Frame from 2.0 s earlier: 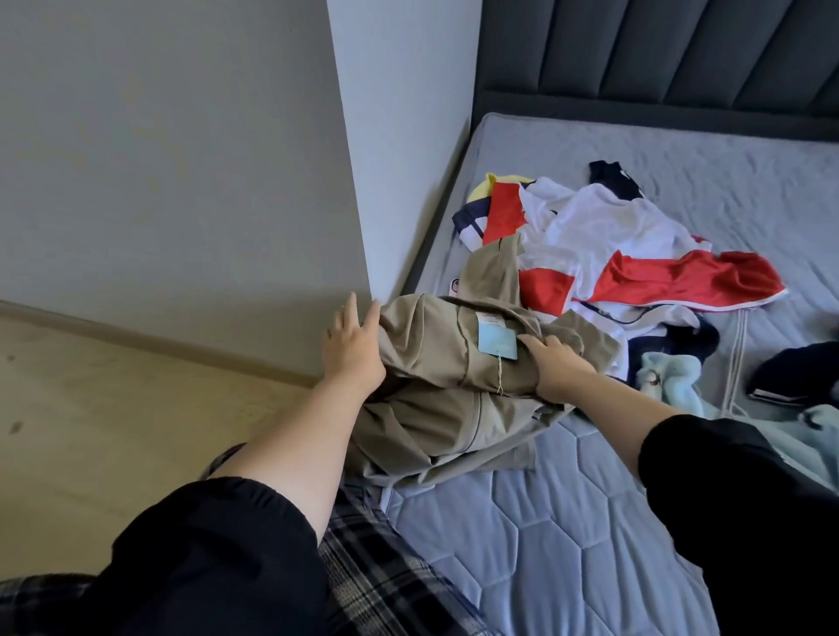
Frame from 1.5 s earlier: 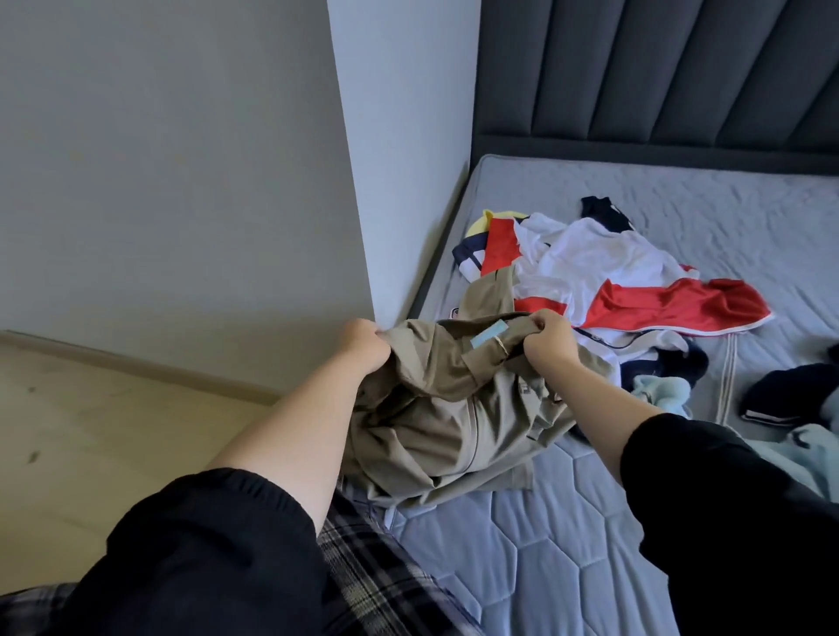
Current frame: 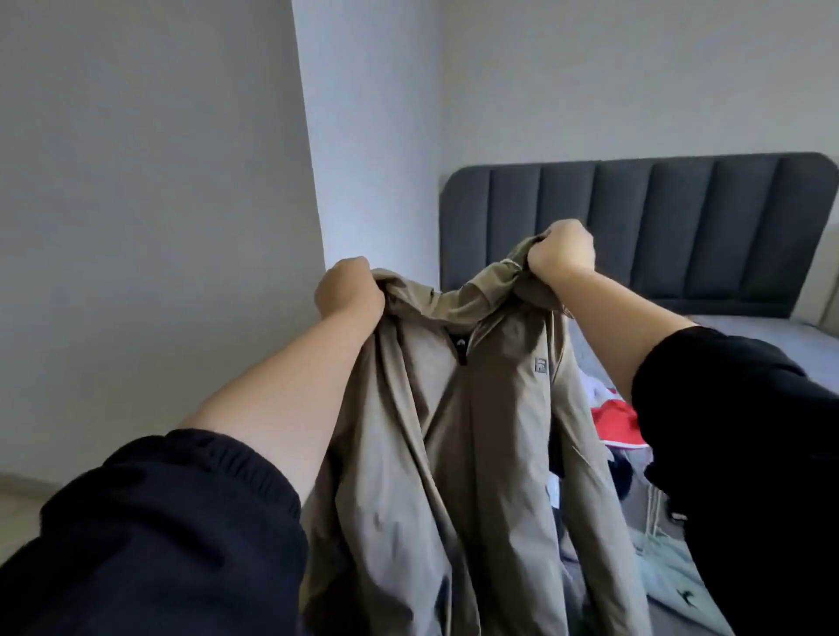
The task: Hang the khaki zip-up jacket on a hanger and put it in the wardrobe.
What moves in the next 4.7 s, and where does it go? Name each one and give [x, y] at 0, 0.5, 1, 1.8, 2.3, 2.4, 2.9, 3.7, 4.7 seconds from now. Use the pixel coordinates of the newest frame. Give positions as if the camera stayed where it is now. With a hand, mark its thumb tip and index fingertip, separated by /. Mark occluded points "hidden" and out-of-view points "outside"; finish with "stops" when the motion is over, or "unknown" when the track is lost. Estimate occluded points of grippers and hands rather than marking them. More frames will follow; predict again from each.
khaki zip-up hooded jacket: [465, 452] [463, 513] [453, 473] [445, 488] [442, 488] [442, 488] [439, 480] [440, 467] [436, 475]
left hand: [353, 284]/[363, 282] [389, 386]/[391, 384] [415, 375]/[394, 347] [341, 517]/[336, 528] [430, 588]/[418, 575] [431, 625]/[421, 588] [321, 516]/[312, 488] [358, 524]/[351, 536] [287, 546]/[269, 536]
right hand: [546, 246]/[539, 251] [490, 364]/[484, 367] [464, 365]/[477, 336] [427, 537]/[432, 504] [439, 582]/[443, 555] [457, 619]/[452, 565] [469, 567]/[460, 544] [520, 538]/[517, 551] [533, 538]/[525, 523]

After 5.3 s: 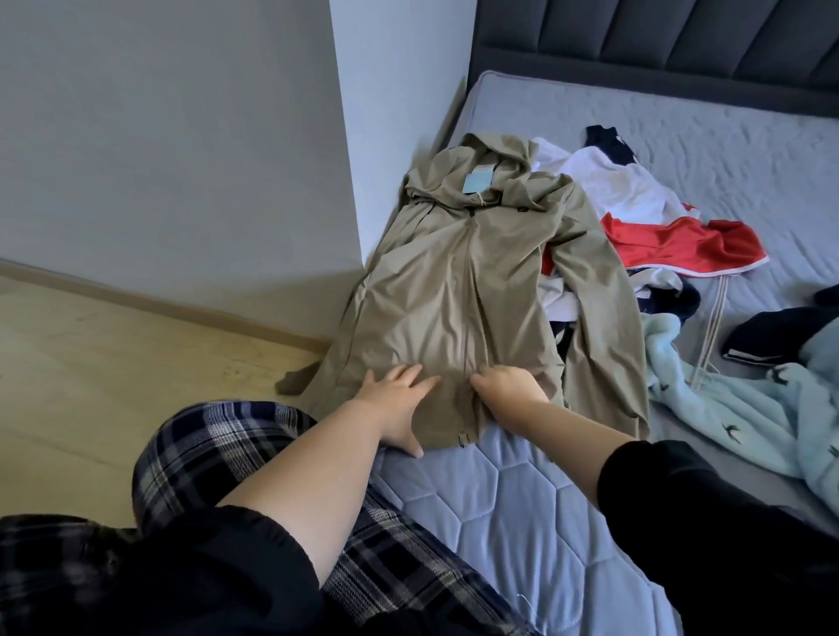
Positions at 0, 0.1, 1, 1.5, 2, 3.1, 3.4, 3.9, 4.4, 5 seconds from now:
khaki zip-up hooded jacket: [472, 302] [471, 298] [470, 282] [465, 307] [463, 317] stops
white wire hanger: hidden hidden hidden hidden hidden [729, 329] [737, 326] [724, 328] [726, 328] [770, 303]
left hand: [415, 451]/[434, 373] [413, 422]/[434, 369] [355, 344]/[368, 333] [465, 437]/[454, 438] [499, 363]/[502, 342] [595, 380]/[582, 353] [586, 388]/[576, 367] [574, 391]/[566, 368] [571, 397]/[566, 375] [561, 401]/[559, 385]
right hand: [493, 403]/[485, 391] [487, 373]/[481, 375] [555, 361]/[531, 358] [514, 352]/[521, 346] [558, 334]/[554, 340] [699, 364]/[710, 367] [710, 358]/[712, 372] [695, 361]/[713, 357] [702, 374]/[708, 375] [728, 381]/[738, 376]

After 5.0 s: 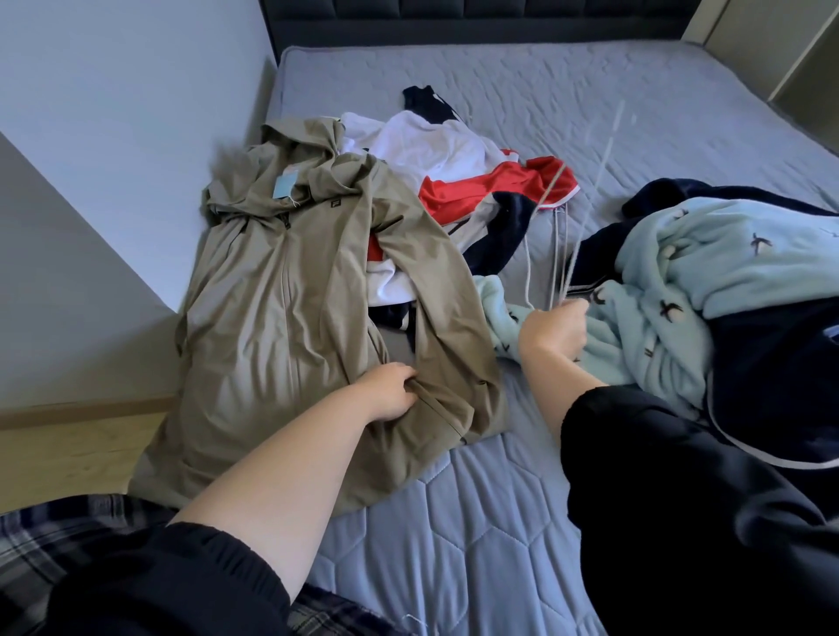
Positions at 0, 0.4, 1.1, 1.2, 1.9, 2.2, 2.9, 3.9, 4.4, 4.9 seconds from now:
white wire hanger: [566, 236] [427, 258] [415, 274] [413, 274] [337, 267] [313, 299] [296, 272] [250, 305] [261, 307] [241, 292]
left hand: [417, 389]/[417, 370] [365, 356]/[374, 349] [341, 348]/[343, 338] [347, 352]/[349, 339] [314, 343]/[310, 324] [249, 348]/[258, 332] [272, 338]/[290, 329] [232, 380]/[246, 358] [240, 378]/[257, 359] [232, 374]/[250, 354]
right hand: [554, 318]/[562, 310] [452, 313]/[450, 303] [451, 320]/[456, 311] [450, 317]/[451, 315] [423, 316]/[415, 305] [378, 317]/[376, 311] [342, 309]/[327, 319] [412, 309]/[406, 327] [424, 351]/[437, 359] [381, 323]/[396, 323]

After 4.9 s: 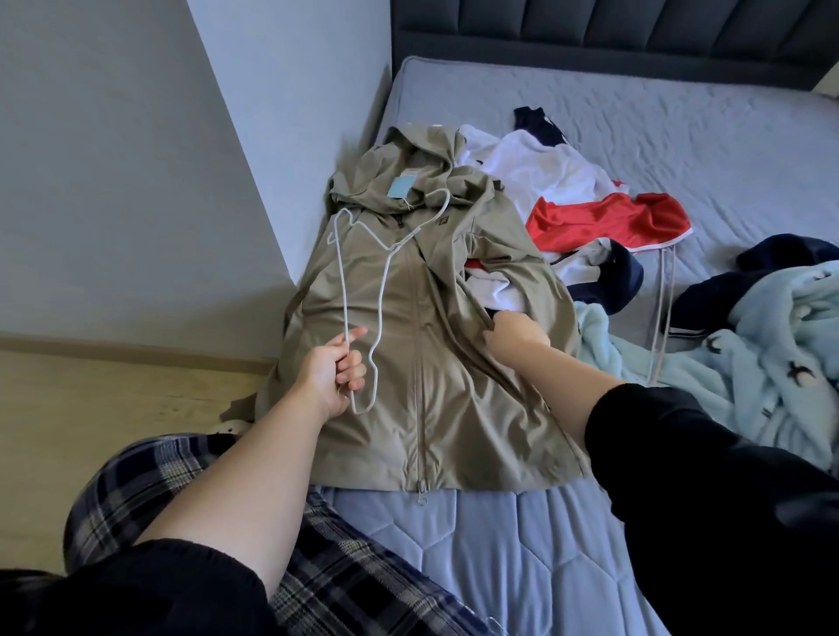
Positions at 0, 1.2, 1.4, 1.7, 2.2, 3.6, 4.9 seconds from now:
khaki zip-up hooded jacket: [422, 321] [432, 332] [428, 326] [424, 321] [424, 317] [423, 368] [433, 347]
white wire hanger: [370, 278] [451, 131] [436, 164] [437, 189] [447, 192] [459, 220] [438, 121]
left hand: [346, 351]/[367, 336] [374, 287]/[370, 258] [390, 290]/[370, 255] [391, 294]/[374, 261] [364, 287]/[364, 288] [293, 222]/[309, 218] [364, 259]/[309, 234]
right hand: [488, 330]/[498, 333] [459, 141]/[456, 163] [451, 174]/[455, 181] [434, 205]/[448, 179] [462, 214]/[456, 220] [490, 162]/[496, 195] [444, 130]/[416, 109]

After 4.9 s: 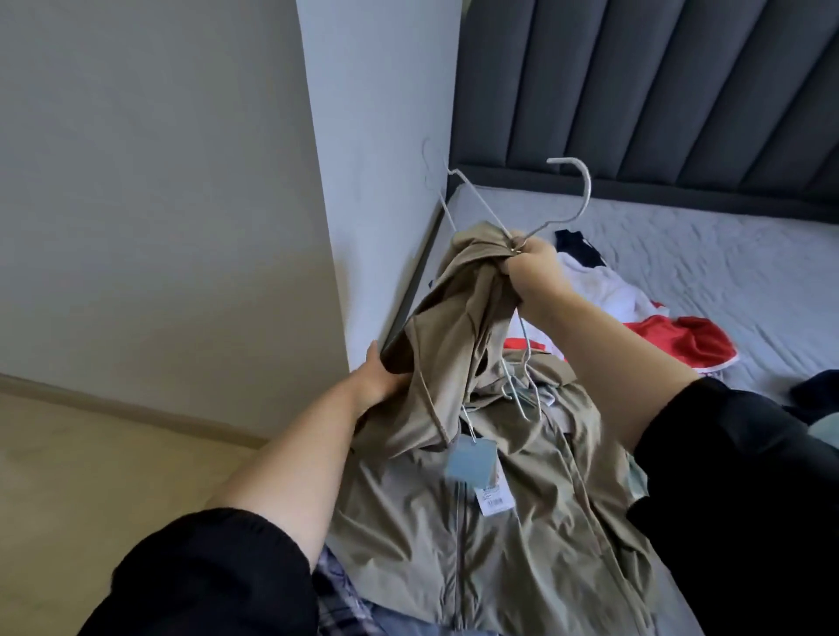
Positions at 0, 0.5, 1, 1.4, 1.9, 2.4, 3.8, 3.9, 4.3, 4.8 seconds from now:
khaki zip-up hooded jacket: [478, 459] [465, 433] [461, 459] [461, 453] [435, 467] [457, 449] [463, 462] [463, 464] [460, 474] [447, 468]
white wire hanger: [498, 269] [552, 233] [546, 288] [504, 312] [464, 352] [497, 269] [476, 305] [472, 304] [490, 337] [470, 349]
left hand: [422, 370]/[374, 342] [347, 231]/[348, 233] [345, 294]/[350, 311] [375, 276]/[385, 272] [409, 276]/[425, 271] [387, 318]/[382, 321] [393, 376]/[362, 360] [375, 394]/[365, 395] [331, 341]/[340, 352] [393, 283]/[389, 303]
right hand: [503, 276]/[481, 259] [560, 218]/[553, 203] [544, 270]/[547, 271] [461, 285]/[459, 276] [436, 336]/[438, 330] [493, 233]/[480, 234] [469, 302]/[478, 305] [470, 292]/[473, 302] [500, 298]/[494, 311] [452, 308]/[453, 318]

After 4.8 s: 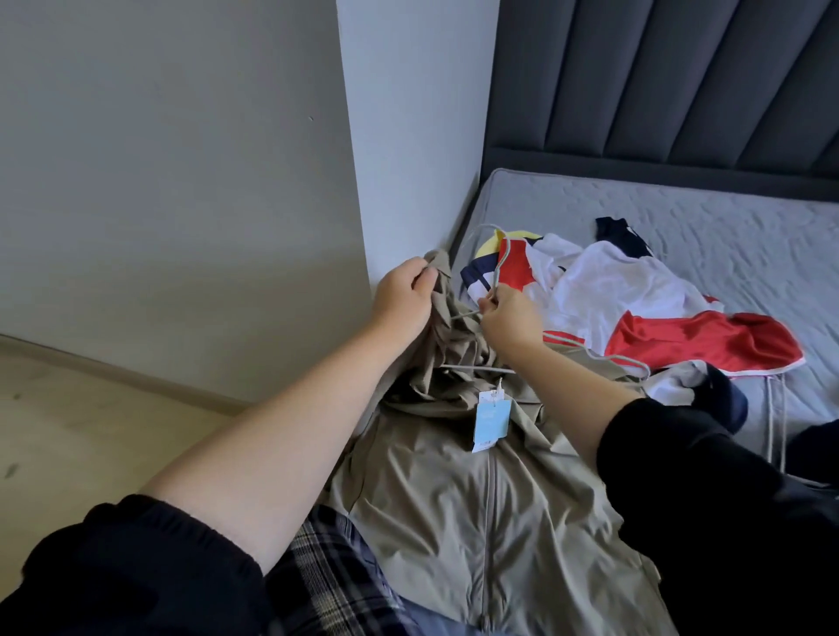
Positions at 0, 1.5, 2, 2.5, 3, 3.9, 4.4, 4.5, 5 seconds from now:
khaki zip-up hooded jacket: [478, 466] [478, 477] [458, 445] [170, 377] outside outside outside outside outside
white wire hanger: [505, 341] [416, 288] [349, 257] outside outside outside outside outside outside
left hand: [427, 270]/[423, 291] [378, 298]/[360, 316] [298, 258]/[288, 277] outside outside outside outside outside outside
right hand: [487, 298]/[488, 308] [485, 365]/[508, 381] [527, 245]/[518, 252] [198, 17]/[178, 38] outside outside outside outside outside

